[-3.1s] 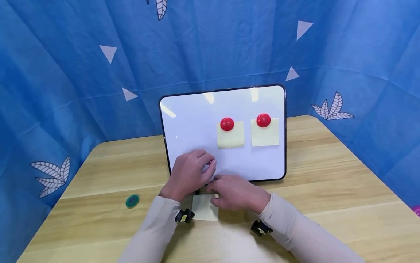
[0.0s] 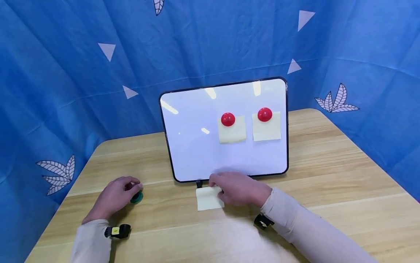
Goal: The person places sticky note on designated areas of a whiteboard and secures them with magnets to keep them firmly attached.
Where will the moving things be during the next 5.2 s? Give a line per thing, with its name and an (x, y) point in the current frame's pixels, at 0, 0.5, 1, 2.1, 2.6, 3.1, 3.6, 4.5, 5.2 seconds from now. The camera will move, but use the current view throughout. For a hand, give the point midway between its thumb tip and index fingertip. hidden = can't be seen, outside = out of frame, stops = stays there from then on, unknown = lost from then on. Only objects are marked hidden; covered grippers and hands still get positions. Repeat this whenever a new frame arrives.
green round magnet: (136, 197) (136, 197) (137, 196) (135, 197) (138, 192) (142, 186) (147, 177) (152, 169) (155, 166)
pale yellow sticky note: (210, 199) (208, 195) (206, 193) (207, 190) stops
left hand: (138, 185) (140, 186) (139, 192) (135, 198) (139, 193) (141, 186) (146, 178) (151, 168) (153, 168)
right hand: (213, 192) (210, 188) (209, 186) (208, 182) stops

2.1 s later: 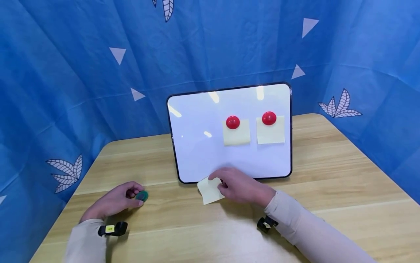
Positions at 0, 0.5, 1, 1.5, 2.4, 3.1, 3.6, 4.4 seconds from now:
green round magnet: (142, 196) (145, 191) (148, 185) (154, 177) (159, 169) (162, 167) (162, 168) (172, 171)
pale yellow sticky note: (211, 191) (211, 190) (212, 189) (211, 190) (212, 190) (212, 189) (212, 189) (212, 179)
left hand: (141, 198) (144, 193) (146, 186) (151, 179) (157, 169) (159, 168) (160, 169) (171, 170)
right hand: (212, 183) (212, 183) (212, 183) (212, 184) (212, 183) (212, 183) (212, 182) (212, 173)

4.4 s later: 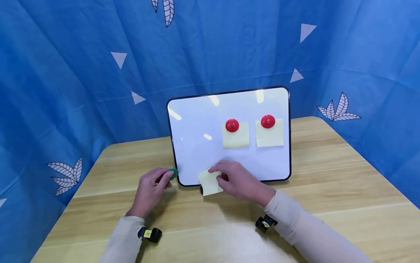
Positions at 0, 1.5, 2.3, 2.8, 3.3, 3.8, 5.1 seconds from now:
green round magnet: (172, 173) (174, 138) (177, 132) (185, 133) (188, 134) (189, 134) (195, 130)
pale yellow sticky note: (211, 182) (207, 146) (204, 142) stops
left hand: (170, 173) (173, 136) (175, 128) (184, 129) (187, 130) stops
right hand: (211, 176) (209, 140) (203, 137) (204, 138) (204, 137) (206, 138) (202, 140)

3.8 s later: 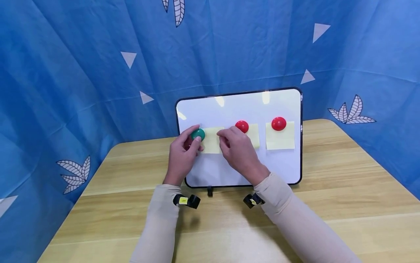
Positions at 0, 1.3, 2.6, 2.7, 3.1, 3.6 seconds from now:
green round magnet: (198, 134) (204, 131) stops

